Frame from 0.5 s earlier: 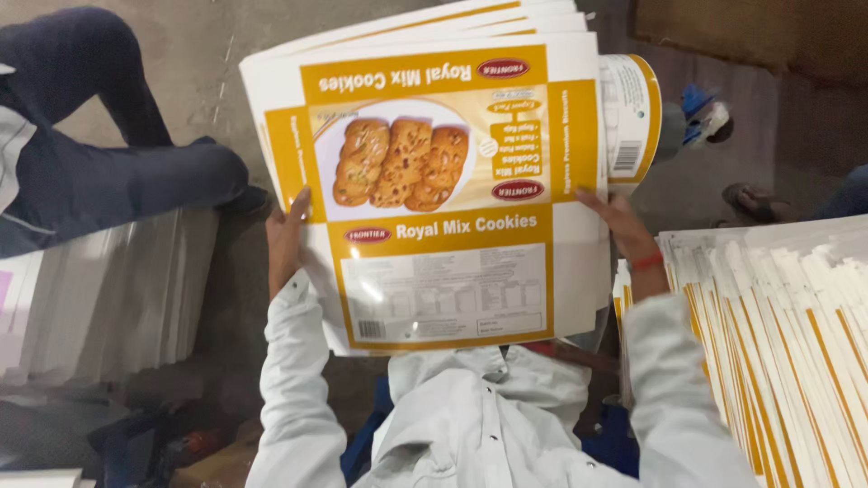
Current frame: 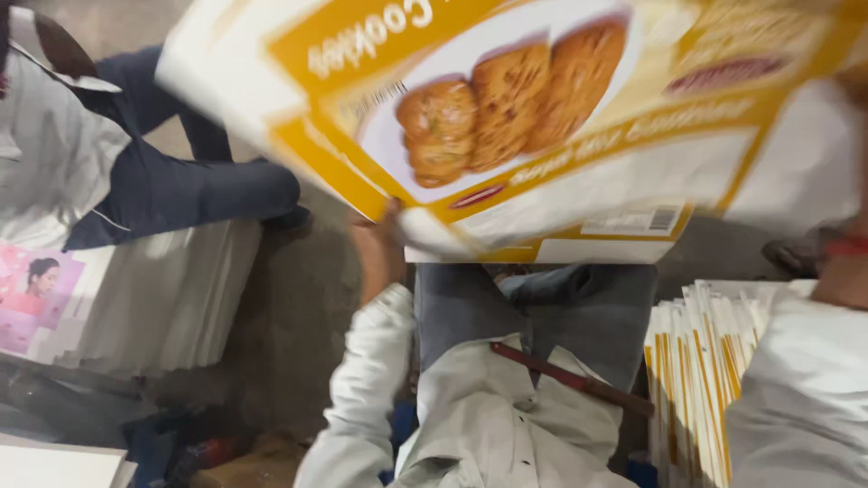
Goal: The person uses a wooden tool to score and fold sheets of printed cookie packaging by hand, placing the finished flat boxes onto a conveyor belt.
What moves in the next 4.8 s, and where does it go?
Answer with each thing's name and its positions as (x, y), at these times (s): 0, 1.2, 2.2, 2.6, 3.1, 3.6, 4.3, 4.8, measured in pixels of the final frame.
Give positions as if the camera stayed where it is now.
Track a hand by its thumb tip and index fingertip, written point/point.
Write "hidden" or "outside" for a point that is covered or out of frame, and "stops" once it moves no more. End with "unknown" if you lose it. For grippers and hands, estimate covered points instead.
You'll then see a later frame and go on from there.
stack of printed cookie packaging sheets: (522, 115) (533, 139) (583, 168) (550, 160) (561, 158) (552, 154) (508, 111) (87, 296)
left hand: (396, 206)/(388, 194) (527, 245)/(531, 240) (522, 111)/(491, 61) (338, 146)/(347, 146) (405, 129)/(402, 124) (411, 180)/(408, 159) (382, 212)/(366, 193) outside
right hand: (754, 121)/(771, 71) (537, 43)/outside (637, 231)/(636, 228) (726, 257)/(730, 252) (774, 182)/(790, 176) (704, 224)/(719, 202) (603, 261)/(624, 251) (355, 317)/(355, 260)

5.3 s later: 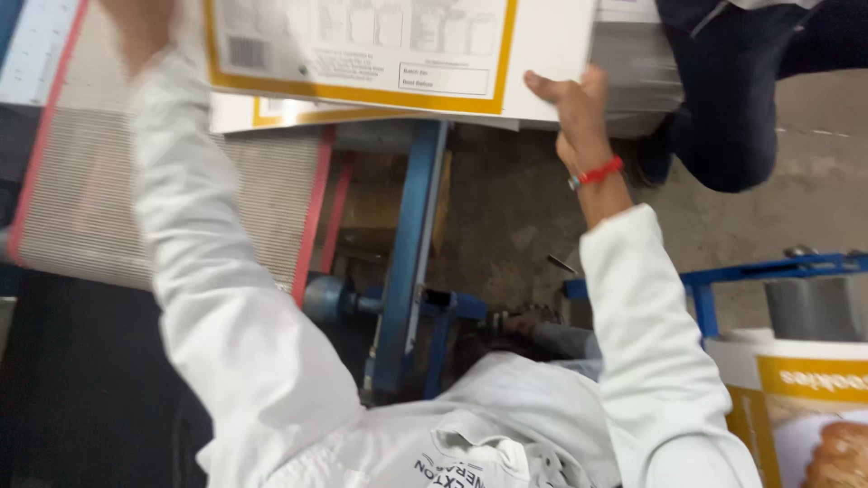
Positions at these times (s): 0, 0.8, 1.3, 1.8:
stack of printed cookie packaging sheets: (387, 34) (407, 62) (514, 166) hidden
roll of printed cookie packaging sheets: (800, 420) (800, 420) outside outside
left hand: (295, 10)/outside (375, 109)/(364, 85) outside outside
right hand: (524, 82)/(533, 63) (632, 414)/(638, 412) outside outside

